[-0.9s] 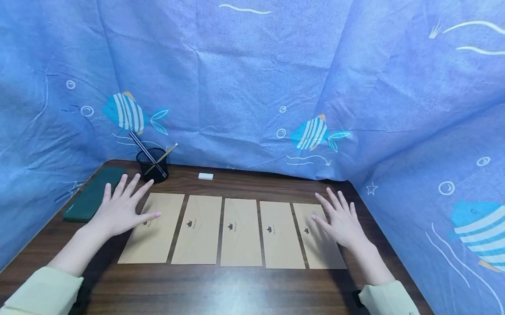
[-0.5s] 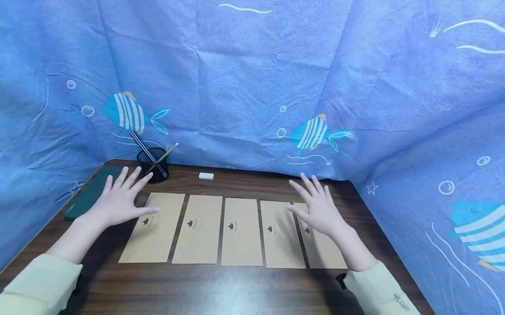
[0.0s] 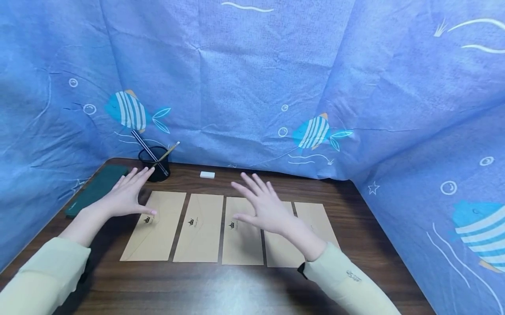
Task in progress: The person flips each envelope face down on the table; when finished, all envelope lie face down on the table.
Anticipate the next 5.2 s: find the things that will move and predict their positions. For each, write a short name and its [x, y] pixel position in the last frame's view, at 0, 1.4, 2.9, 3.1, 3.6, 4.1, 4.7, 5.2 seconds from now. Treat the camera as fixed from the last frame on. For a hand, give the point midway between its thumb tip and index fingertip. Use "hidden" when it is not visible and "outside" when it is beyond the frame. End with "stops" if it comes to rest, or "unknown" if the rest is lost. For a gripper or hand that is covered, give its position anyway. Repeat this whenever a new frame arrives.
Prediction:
brown paper envelope: [155, 226] [155, 226] [155, 221] [156, 217] [167, 206] [167, 205] [165, 209] [156, 214]
left hand: [152, 190] [151, 202] [154, 191] [156, 186] [161, 174] [162, 171] [161, 173] [166, 179]
right hand: [233, 200] [170, 251] [168, 245] [161, 239] [155, 228] [156, 226] [160, 222] [161, 229]

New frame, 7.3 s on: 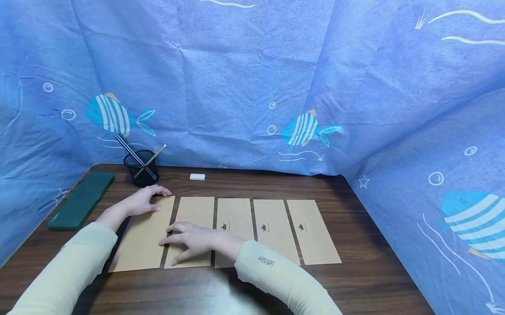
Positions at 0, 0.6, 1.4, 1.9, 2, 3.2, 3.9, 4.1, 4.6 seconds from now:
brown paper envelope: [192, 230] [192, 230] [192, 230] [192, 230] [192, 230] [192, 228] [199, 227] [200, 225] [197, 218]
left hand: [163, 203] [173, 201] [181, 210] [183, 211] [183, 210] [180, 198] [183, 192] [183, 190] [187, 176]
right hand: [163, 256] [182, 242] [204, 248] [205, 248] unknown

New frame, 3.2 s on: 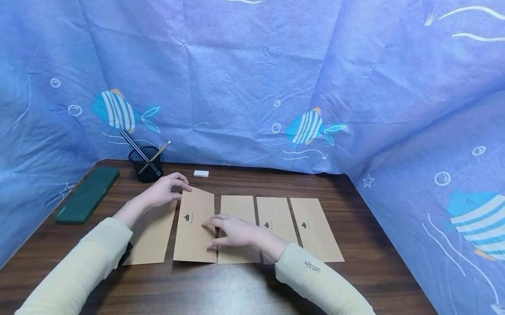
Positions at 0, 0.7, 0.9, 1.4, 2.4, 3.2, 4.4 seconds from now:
brown paper envelope: [196, 225] [202, 223] [204, 221] [201, 214] [199, 215] [195, 224] [195, 227]
left hand: [184, 195] [187, 189] [187, 186] [191, 173] [187, 185] [192, 201] [193, 205]
right hand: [203, 236] [198, 224] [197, 221] [201, 214] [208, 223] [206, 238] [231, 231]

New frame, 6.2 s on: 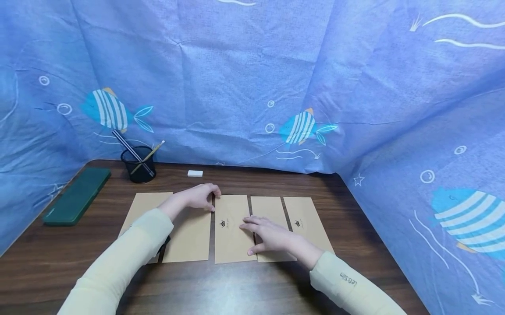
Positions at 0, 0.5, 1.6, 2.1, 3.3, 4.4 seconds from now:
brown paper envelope: [234, 227] [234, 227] [239, 223] [237, 218] [236, 217] [231, 227]
left hand: [216, 204] [218, 203] [222, 190] [229, 179] [224, 190] [223, 207]
right hand: [243, 242] [243, 241] [228, 222] [233, 218] [245, 217] [239, 233]

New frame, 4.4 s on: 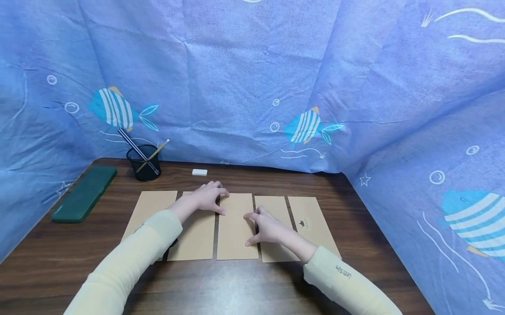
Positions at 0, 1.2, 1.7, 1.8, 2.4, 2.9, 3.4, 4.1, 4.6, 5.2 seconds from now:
brown paper envelope: [275, 227] [275, 227] [275, 227] [275, 227] [275, 227] [277, 228] [279, 226] [282, 228] [281, 221] [281, 215]
left hand: [227, 206] [227, 206] [250, 203] [256, 205] [263, 209] [262, 209] [265, 201] [268, 195] [274, 186] [263, 189]
right hand: [244, 232] [289, 240] [289, 240] [289, 240] [289, 240] [288, 235] [279, 225] [275, 217] [285, 216] [287, 213]

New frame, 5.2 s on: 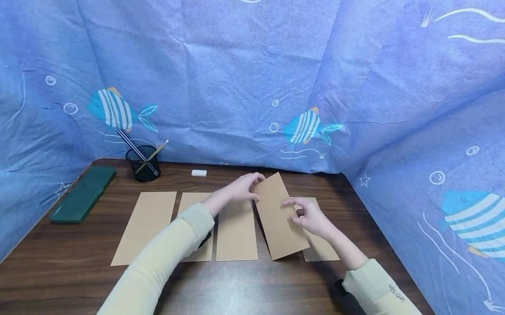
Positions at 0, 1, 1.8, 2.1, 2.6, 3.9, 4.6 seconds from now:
brown paper envelope: [280, 216] [276, 225] stops
left hand: [263, 189] [262, 216] [260, 220] [259, 219] [265, 220] [296, 241] [295, 241]
right hand: [286, 213] [282, 226] [299, 219] [308, 214] [310, 216] [311, 210] [312, 204]

